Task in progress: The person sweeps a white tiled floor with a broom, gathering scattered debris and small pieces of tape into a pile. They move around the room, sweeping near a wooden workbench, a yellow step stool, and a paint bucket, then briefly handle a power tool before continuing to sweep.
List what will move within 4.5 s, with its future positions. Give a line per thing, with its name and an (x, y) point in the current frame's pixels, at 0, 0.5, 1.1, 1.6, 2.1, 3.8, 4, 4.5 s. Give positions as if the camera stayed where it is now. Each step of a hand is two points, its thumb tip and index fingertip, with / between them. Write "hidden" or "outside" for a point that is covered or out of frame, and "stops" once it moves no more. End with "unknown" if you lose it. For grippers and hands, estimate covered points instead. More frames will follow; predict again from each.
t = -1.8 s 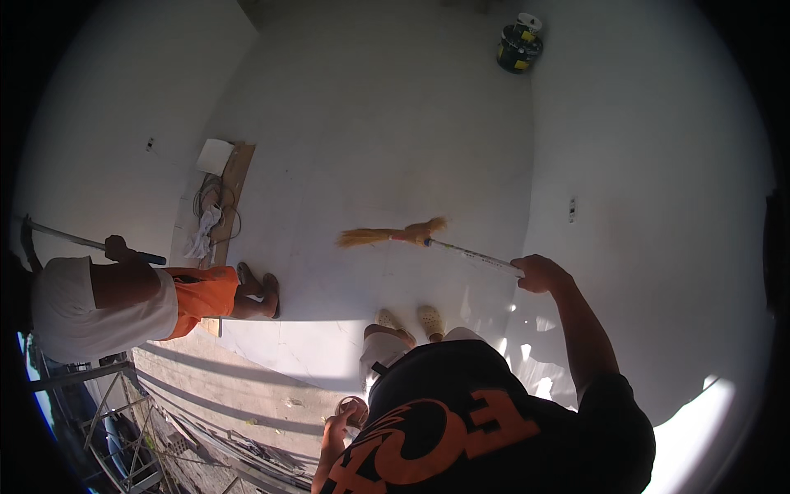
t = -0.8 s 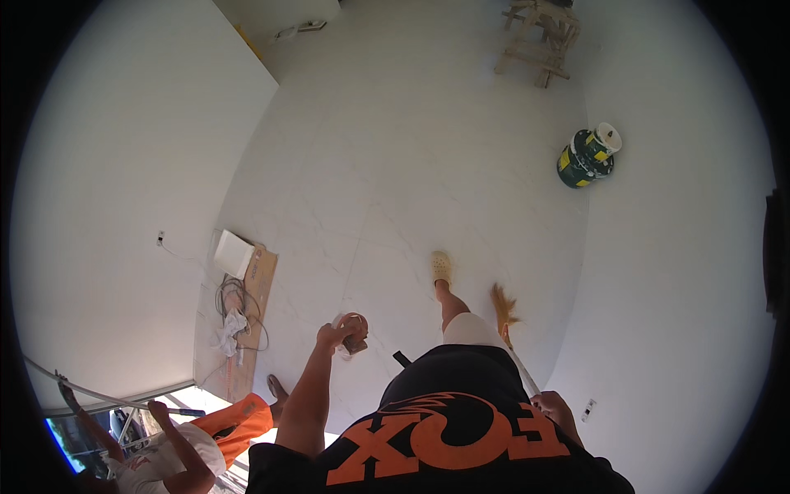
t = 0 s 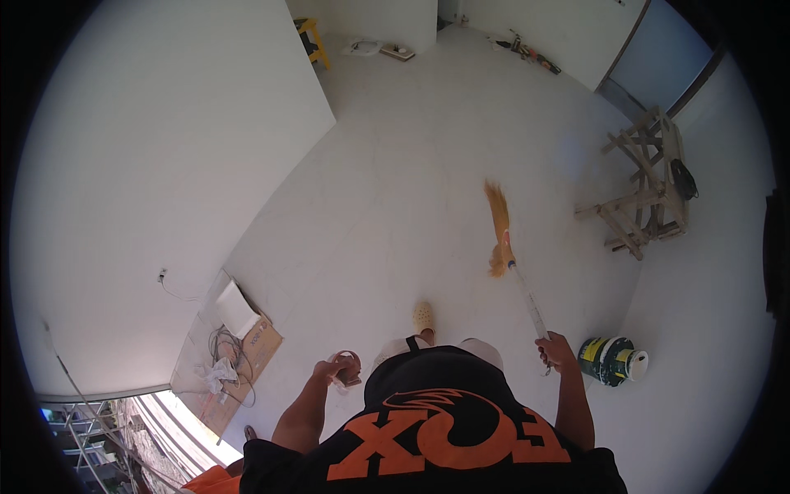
straw broom with white handle: (512, 264) (462, 135) (381, 15) outside (294, 1) (303, 13) stops
bundle of orange sandpaper and white sheet: (335, 346) (339, 224) (349, 160) (318, 86) (388, 61) (384, 43) (402, 27) (510, 2)
right hand: (537, 342)/(539, 344) (507, 208)/(509, 213) (429, 46)/(433, 49) (385, 20)/(387, 20) (333, 17)/(331, 13) (473, 49)/(479, 54) (498, 60)/(503, 65) (556, 94)/(557, 101)

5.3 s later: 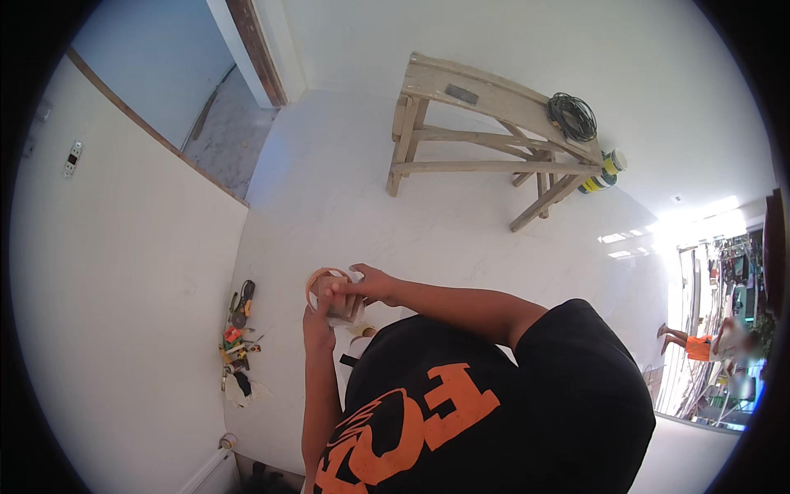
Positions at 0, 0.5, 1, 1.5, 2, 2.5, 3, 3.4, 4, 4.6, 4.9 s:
bundle of orange sandpaper and white sheet: (334, 295) (401, 146) (494, 101) (499, 96) (498, 83) stops
yellow and black angle grinder: (243, 304) (243, 304) (243, 304) (243, 304) (243, 304) (243, 304) (243, 304) (245, 307) (256, 317) (285, 292) (377, 216)
left hand: (324, 292)/(326, 283) (409, 142)/(381, 148) (300, 179)/(287, 198) (247, 241)/(251, 252) (308, 84)/(298, 75) (257, 125)/(259, 132) (329, 355)/(326, 352) (427, 353)/(436, 353) (280, 356)/(292, 350) (286, 282)/(291, 286) (382, 208)/(369, 221)
right hand: (338, 282)/(351, 270) (419, 131)/(405, 135) (499, 88)/(507, 100) (510, 74)/(520, 85) (301, 60)/(288, 80) (280, 137)/(281, 153) (267, 273)/(265, 270) (256, 300)/(239, 296) (260, 319)/(264, 308) (299, 280)/(311, 275) (398, 203)/(411, 206)

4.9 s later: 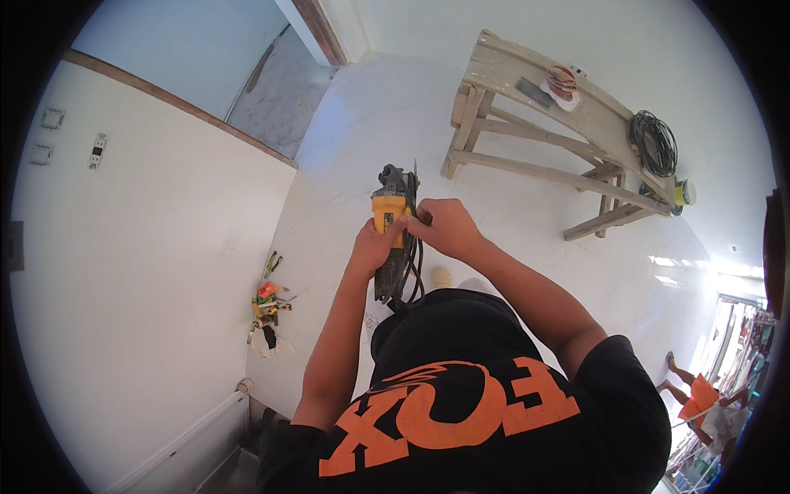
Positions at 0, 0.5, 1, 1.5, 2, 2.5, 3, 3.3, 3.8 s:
yellow and black angle grinder: (393, 228) (509, 137) (596, 102) (616, 107) (611, 129) (622, 128) stops
left hand: (400, 220)/(390, 227) (523, 144)/(498, 145) (599, 101)/(583, 119) (608, 92)/(611, 115) (596, 120)/(592, 137) (565, 143)/(562, 154) (509, 148)/(489, 143) (480, 156)/(469, 159) (493, 243)/(497, 255)
right hand: (411, 222)/(427, 225) (549, 124)/(553, 120) (653, 111)/(630, 111) (636, 106)/(622, 112) (613, 115)/(627, 117) (617, 117)/(636, 118) (571, 118)/(563, 120) (514, 116)/(488, 129) (557, 240)/(553, 229)

